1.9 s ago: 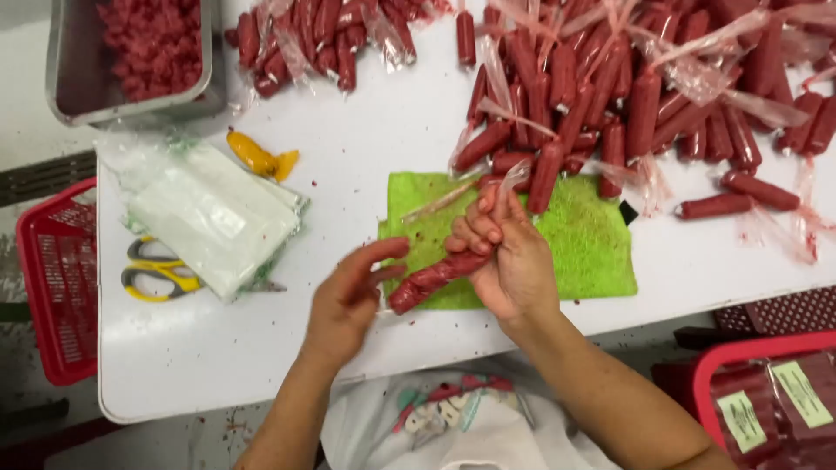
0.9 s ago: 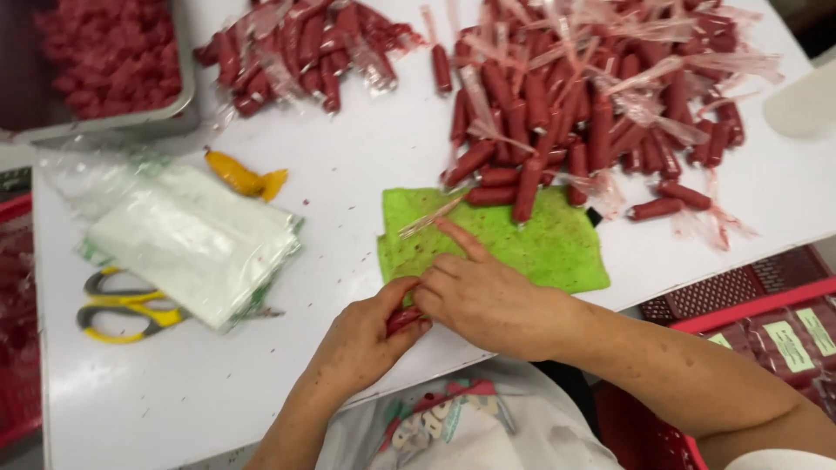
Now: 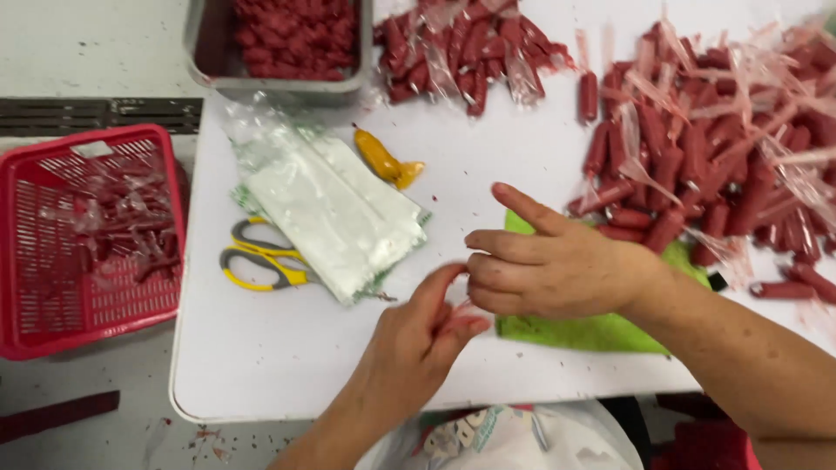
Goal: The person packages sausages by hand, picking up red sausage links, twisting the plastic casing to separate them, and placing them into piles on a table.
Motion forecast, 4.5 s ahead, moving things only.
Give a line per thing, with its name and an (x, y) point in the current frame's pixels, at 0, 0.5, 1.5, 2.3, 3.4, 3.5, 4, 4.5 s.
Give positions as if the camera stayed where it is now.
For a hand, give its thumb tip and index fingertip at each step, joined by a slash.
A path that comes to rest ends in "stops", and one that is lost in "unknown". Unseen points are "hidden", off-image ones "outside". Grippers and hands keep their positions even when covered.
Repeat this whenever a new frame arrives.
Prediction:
red sausage in plastic casing: (447, 313) (319, 209) (583, 303) (628, 296) hidden hidden (700, 131) hidden
left hand: (479, 318)/(467, 274) (332, 202)/(338, 191) (579, 394)/(586, 399) (647, 319)/(620, 278) (668, 259)/(668, 271) (672, 278)/(673, 290) (439, 71)/(458, 75) (626, 158)/(640, 170)
right hand: (480, 289)/(485, 284) (343, 216)/(296, 171) (581, 362)/(566, 357) (624, 308)/(619, 316) (621, 297)/(599, 283) (636, 303)/(593, 270) (740, 123)/(766, 65) (606, 219)/(581, 209)

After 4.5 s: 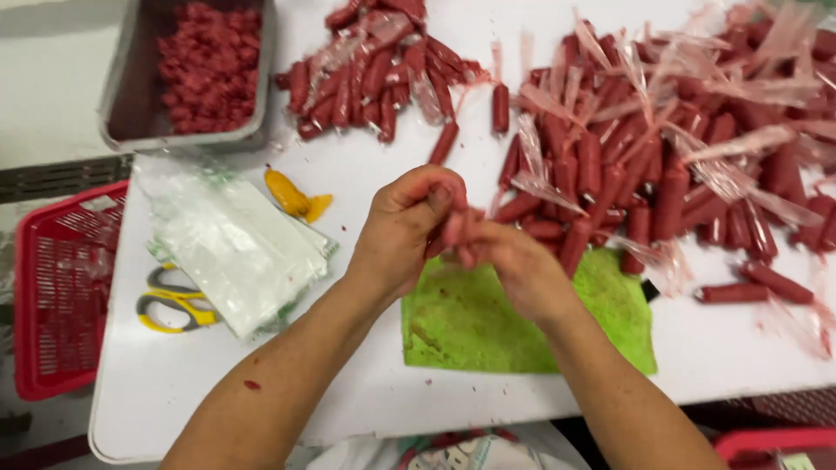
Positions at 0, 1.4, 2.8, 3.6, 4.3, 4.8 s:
red sausage in plastic casing: (441, 235) (475, 296) (566, 105) hidden hidden hidden
red sausage in plastic casing: (443, 144) (443, 144) hidden (439, 282) (390, 364) (279, 417)
left hand: (454, 186)/(467, 197) (473, 337)/(480, 336) (476, 135)/(461, 123) (421, 307)/(431, 284) (415, 378)/(414, 347) (278, 457)/(308, 374)
right hand: (474, 244)/(451, 236) (503, 324)/(493, 332) (590, 106)/(625, 48) (492, 232)/(465, 207) (429, 345)/(428, 353) (336, 357)/(340, 347)

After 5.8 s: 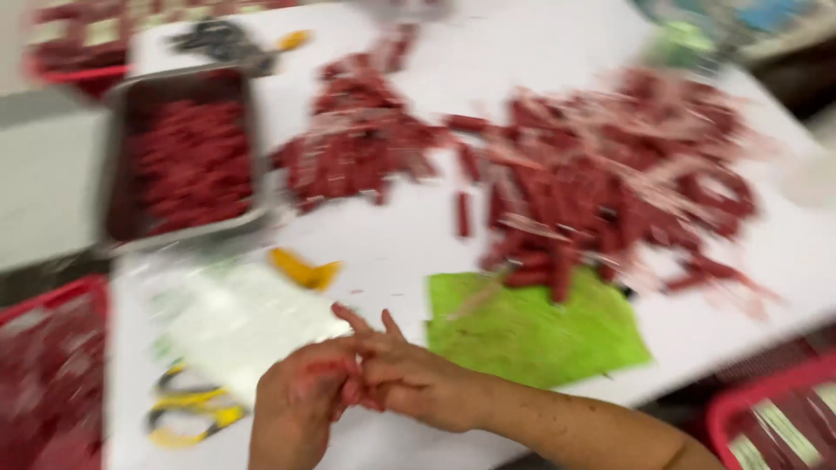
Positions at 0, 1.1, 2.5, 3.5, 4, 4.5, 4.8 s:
red sausage in plastic casing: (342, 383) (525, 359) (549, 283) stops
red sausage in plastic casing: hidden hidden hidden (469, 420) (527, 463) (479, 328) (494, 302)
left hand: (347, 367)/(354, 360) (567, 376)/(569, 400) (364, 183)/(362, 180) (514, 422)/(524, 424) outside (494, 375)/(510, 372) (540, 386)/(517, 350)
right hand: (372, 391)/(373, 408) (567, 352)/(566, 347) (536, 293)/(530, 236) (526, 394)/(515, 396) outside (550, 353)/(535, 357) (531, 363)/(524, 368)

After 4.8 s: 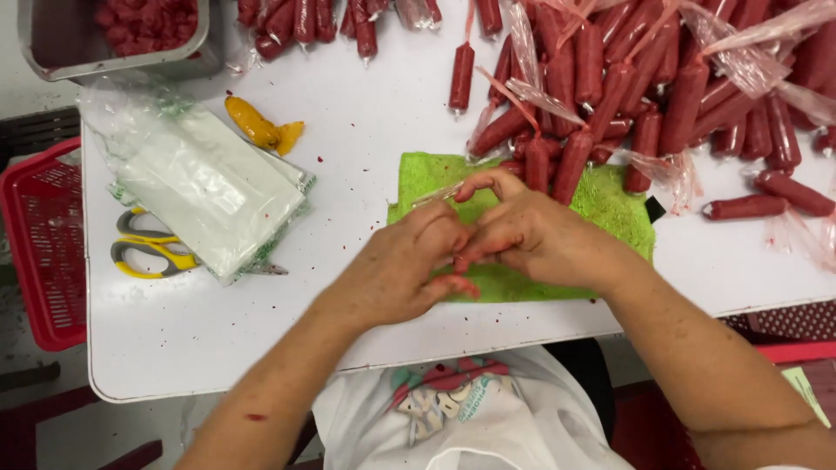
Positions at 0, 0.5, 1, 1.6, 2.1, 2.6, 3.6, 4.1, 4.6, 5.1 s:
red sausage in plastic casing: (468, 191) (511, 148) (555, 104) (479, 45) stops
red sausage in plastic casing: hidden hidden hidden (370, 228) (332, 306) (209, 290) (463, 256) (477, 344) (491, 259) (493, 256)
left hand: (474, 288)/(459, 245) (474, 220)/(488, 220) outside (379, 242)/(372, 241) (363, 314)/(341, 307) (231, 307)/(246, 239) (303, 299)/(390, 259) (470, 299)/(488, 305) (470, 242)/(476, 244) (503, 277)/(474, 239)
right hand: (469, 261)/(457, 265) (475, 230)/(482, 193) (559, 68)/(566, 31) (466, 147)/(455, 70) (339, 308)/(348, 309) (202, 313)/(213, 292) (453, 262)/(448, 259) (511, 320)/(510, 323) (498, 257)/(490, 257) (486, 250)/(500, 232)

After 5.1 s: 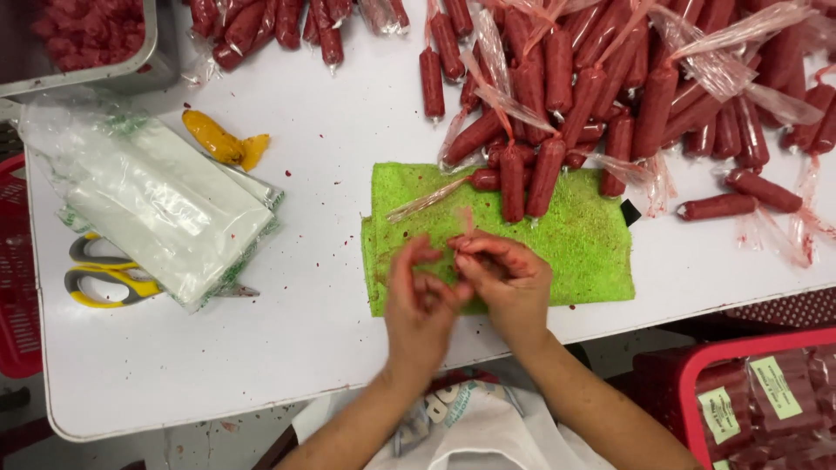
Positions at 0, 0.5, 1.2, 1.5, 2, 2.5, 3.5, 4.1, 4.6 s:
red sausage in plastic casing: hidden hidden (369, 177) (429, 261) (436, 282) (413, 311) (455, 280) (476, 254) (451, 254)
left hand: (478, 289)/(448, 251) (418, 199)/(416, 196) (358, 183)/(338, 170) (324, 297)/(335, 231) (418, 310)/(423, 319) (396, 404)/(395, 423) (433, 277)/(430, 256) (451, 247)/(457, 233) (439, 217)/(438, 213)
right hand: (461, 261)/(474, 243) (470, 259)/(461, 270) (447, 215)/(403, 182) (427, 219)/(408, 254) (422, 307)/(420, 313) (411, 395)/(391, 387) (452, 270)/(444, 282) (443, 250)/(468, 217) (461, 216)/(451, 208)

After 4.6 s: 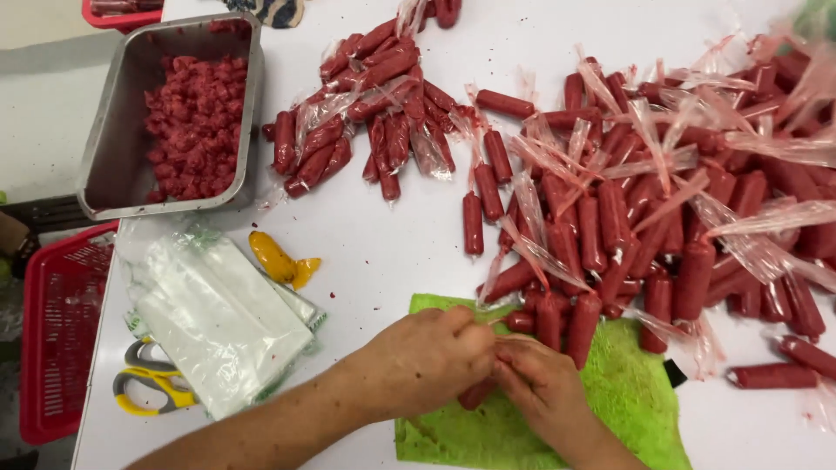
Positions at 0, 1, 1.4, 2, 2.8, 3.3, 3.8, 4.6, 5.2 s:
red sausage in plastic casing: (478, 389) (557, 346) (754, 164) (754, 164) (754, 164) (754, 164) (754, 164) hidden hidden
red sausage in plastic casing: hidden hidden hidden (375, 390) (461, 450) (548, 465) (556, 451) outside (547, 449)
left hand: (469, 369)/(468, 364) (423, 214)/(454, 210) (406, 155)/(374, 149) (370, 356)/(379, 327) (454, 467)/(456, 448) outside outside (547, 465)/outside outside/(552, 433)
right hand: (492, 369)/(481, 357) (594, 298)/(576, 302) unknown

